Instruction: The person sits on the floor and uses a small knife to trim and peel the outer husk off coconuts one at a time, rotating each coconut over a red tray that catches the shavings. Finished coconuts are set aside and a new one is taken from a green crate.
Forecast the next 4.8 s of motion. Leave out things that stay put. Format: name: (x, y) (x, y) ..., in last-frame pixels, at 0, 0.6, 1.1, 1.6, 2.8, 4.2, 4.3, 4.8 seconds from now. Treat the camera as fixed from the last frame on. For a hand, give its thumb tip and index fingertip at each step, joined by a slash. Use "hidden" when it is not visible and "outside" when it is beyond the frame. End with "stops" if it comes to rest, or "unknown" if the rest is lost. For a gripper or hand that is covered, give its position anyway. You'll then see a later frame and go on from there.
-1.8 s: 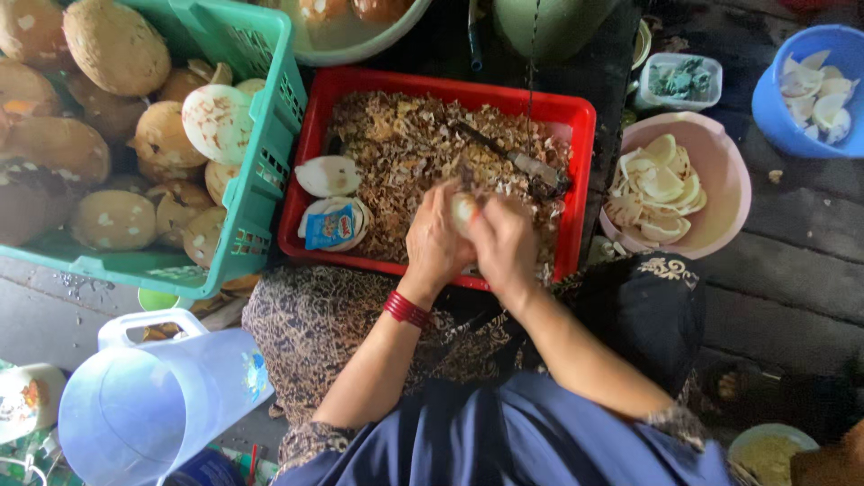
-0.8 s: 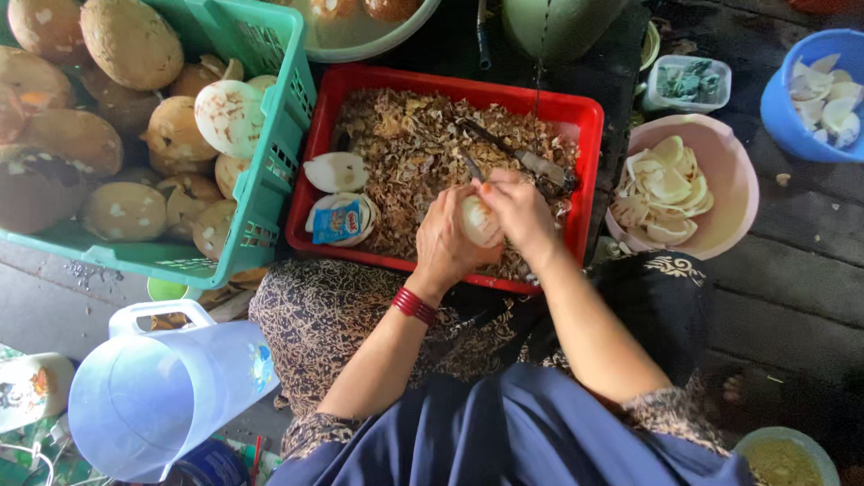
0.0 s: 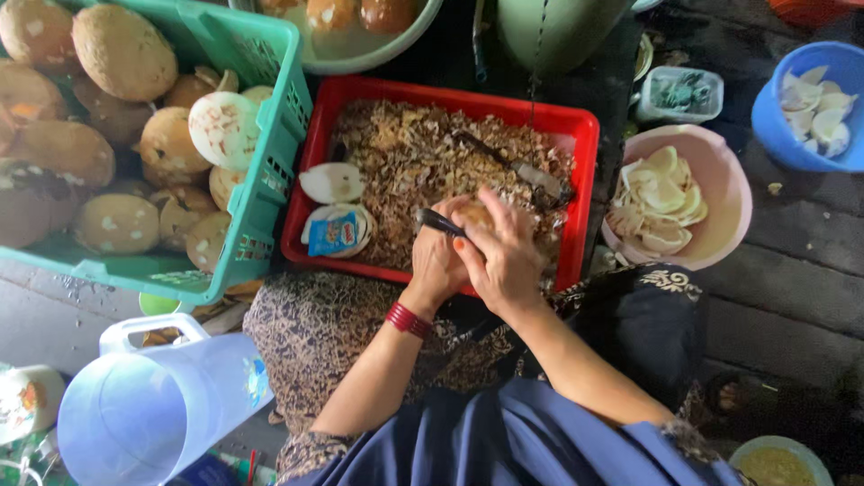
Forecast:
peeled white coconut: (473, 220) (485, 242) (477, 233) (470, 232) (481, 236) (474, 227) stops
small black-handled peeler: (440, 223) (490, 194) (476, 181) (466, 199) (496, 186) (475, 174) (447, 203) (508, 176)
right hand: (477, 222)/(481, 212) (488, 210)/(470, 213) (475, 211)/(465, 211) (471, 214)/(471, 202) (486, 205)/(473, 204) (484, 208)/(477, 210) (479, 211)/(481, 202) (500, 197)/(491, 187)

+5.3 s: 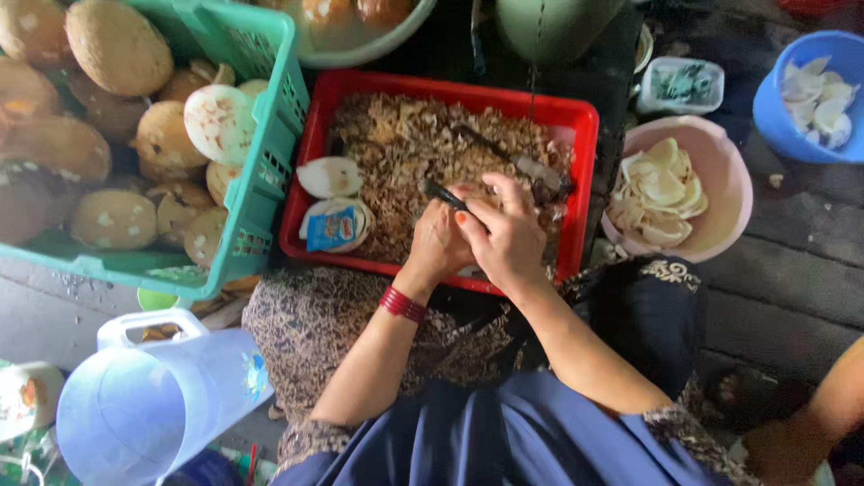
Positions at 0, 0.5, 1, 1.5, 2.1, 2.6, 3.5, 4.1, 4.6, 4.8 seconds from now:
small black-handled peeler: (445, 196) (441, 196) (435, 196) (487, 175) (477, 174) (436, 189) (525, 190) (492, 188) (487, 173) (430, 203)
right hand: (479, 203)/(480, 195) (486, 196)/(487, 197) (479, 199)/(493, 178) (489, 194)/(480, 192) (476, 200)/(471, 199) (477, 208)/(481, 204) (517, 192)/(503, 187) (484, 208)/(482, 194) (482, 205)/(476, 195) (477, 210)/(479, 197)

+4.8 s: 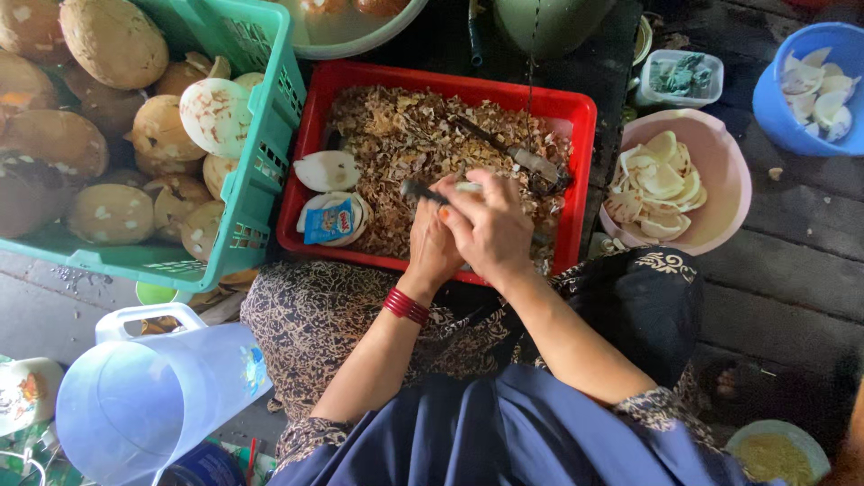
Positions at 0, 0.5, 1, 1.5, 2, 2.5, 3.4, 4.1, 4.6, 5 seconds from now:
peeled white coconut: (467, 200) (454, 206) (391, 194) (384, 199) (398, 200) (395, 200) (388, 198) outside outside outside
small black-handled peeler: (427, 193) (507, 185) (513, 245) (513, 245) (513, 245) (513, 245) (513, 245) hidden hidden hidden
large knife with wrapped handle: (510, 150) (510, 150) (472, 147) (425, 192) (391, 217) (379, 220) (379, 215) (21, 393) (9, 444) (43, 421)
left hand: (491, 228)/(460, 175) (479, 230)/(441, 171) (346, 184)/(380, 166) (333, 194)/(380, 172) (361, 189)/(383, 170) (351, 185)/(384, 171) (339, 189)/(373, 168) outside outside outside
right hand: (475, 201)/(477, 188) (511, 174)/(509, 158) (516, 188)/(529, 159) (464, 247)/(473, 223) (433, 264)/(434, 263) (430, 251)/(437, 260) (423, 243)/(443, 245) (207, 342)/(209, 306) (153, 385)/(151, 345) (179, 367)/(175, 331)

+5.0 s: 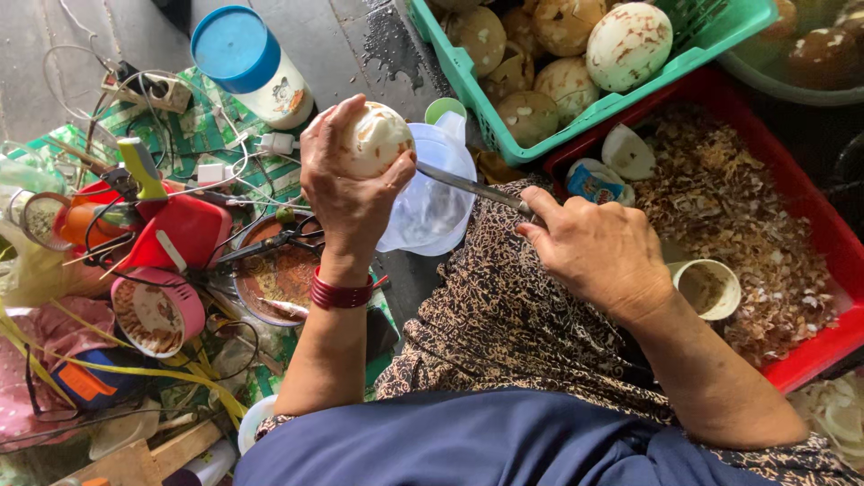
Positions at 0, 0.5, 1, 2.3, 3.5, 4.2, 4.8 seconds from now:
peeled white coconut: (369, 143) (381, 133) (653, 167) (660, 224) (668, 285) (683, 274) (663, 306)
large knife with wrapped handle: (475, 189) (670, 240) (698, 230) (838, 244) (767, 259) stops
left hand: (408, 153)/(359, 102) (439, 155)/(421, 93) (679, 166)/(726, 161) (719, 235)/(720, 188) (758, 331)/(776, 277) (766, 293)/(775, 261) (696, 306)/(717, 291)
right hand: (529, 229)/(543, 201) (664, 243)/(680, 212) (743, 309)/(711, 301) (849, 353)/(827, 337) (759, 348)/(803, 292) (764, 322)/(744, 300) (788, 346)/(763, 303)

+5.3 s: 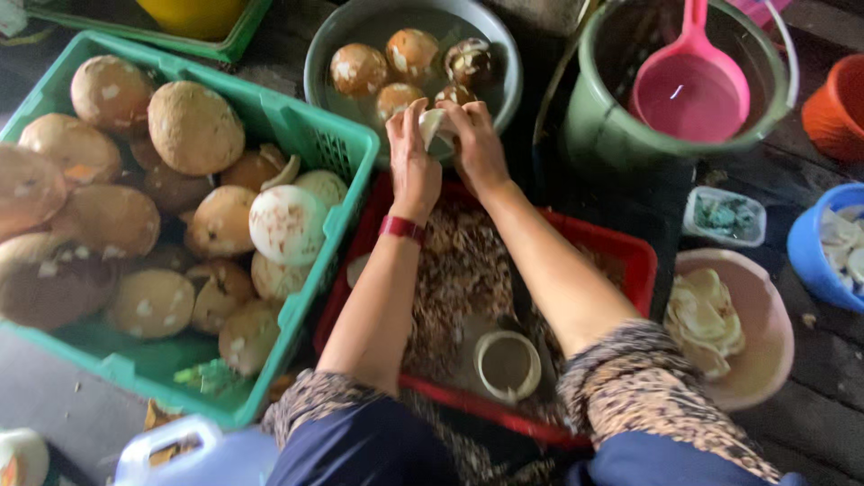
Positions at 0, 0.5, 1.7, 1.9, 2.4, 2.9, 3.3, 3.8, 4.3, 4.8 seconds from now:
peeled white coconut: (435, 130) (419, 131) (662, 259) (756, 305) (735, 330) stops
dark brown coconut: (456, 99) (456, 99) (456, 99) (456, 99) (456, 99) (433, 111) (437, 103) (439, 264) (492, 337) (495, 382)
left hand: (422, 142)/(416, 98) (402, 110)/(396, 100) (595, 322)/(572, 263) (519, 333)/(502, 288) (437, 281)/(432, 264) (409, 241)/(407, 232) (404, 246)/(402, 236) (432, 308)/(397, 235) (460, 370)/(476, 330) (522, 438)/(480, 378)
right hand: (463, 139)/(456, 114) (424, 121)/(428, 115) (738, 305)/(710, 279) (834, 337)/(806, 311) (542, 198)/(541, 182) (408, 128)/(414, 80) (435, 73)/(410, 82) (459, 263)/(443, 235) (542, 373)/(538, 364) (549, 394)/(549, 367)

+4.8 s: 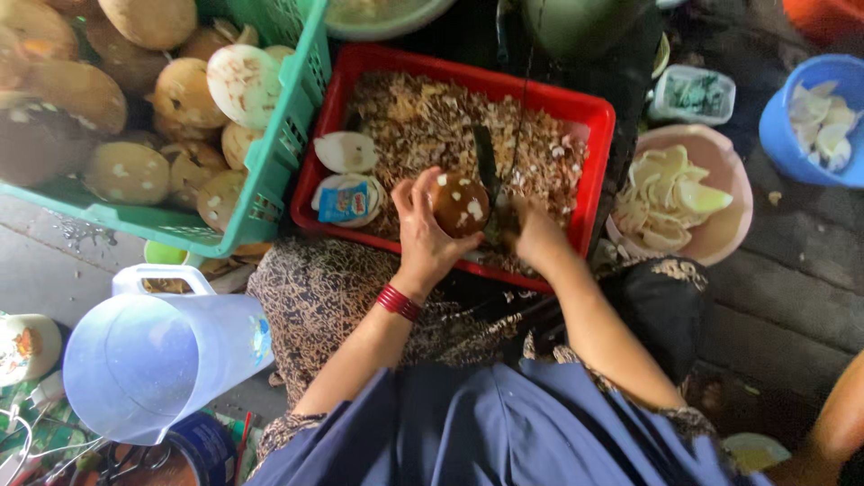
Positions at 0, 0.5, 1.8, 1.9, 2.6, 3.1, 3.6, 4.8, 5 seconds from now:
small black-handled peeler: hidden (541, 236) (535, 160) (530, 154) (517, 124) (519, 98) (519, 107) (539, 224) (539, 224)
large knife with wrapped handle: (489, 175) (542, 142) (542, 142) (542, 142) (542, 142) (542, 142) (542, 142) (530, 145) (574, 169)
dark brown coconut: (458, 205) (461, 205) (464, 202) (452, 190) (400, 7) outside outside outside hidden
orange-brown coconut: outside outside outside outside outside outside outside (461, 211) (457, 213)
left hand: (477, 233)/(433, 169) (477, 238)/(437, 168) (470, 231)/(443, 157) (468, 210)/(427, 142) (420, 15)/outside outside outside (471, 247)/(448, 162) (460, 265)/(434, 158)
right hand: (512, 226)/(511, 201) (551, 210)/(541, 194) (533, 183)/(539, 159) (532, 177)/(536, 163) (519, 151)/(515, 144) (521, 135)/(518, 128) (524, 145)/(520, 137) (563, 175)/(552, 147) (584, 183)/(589, 170)

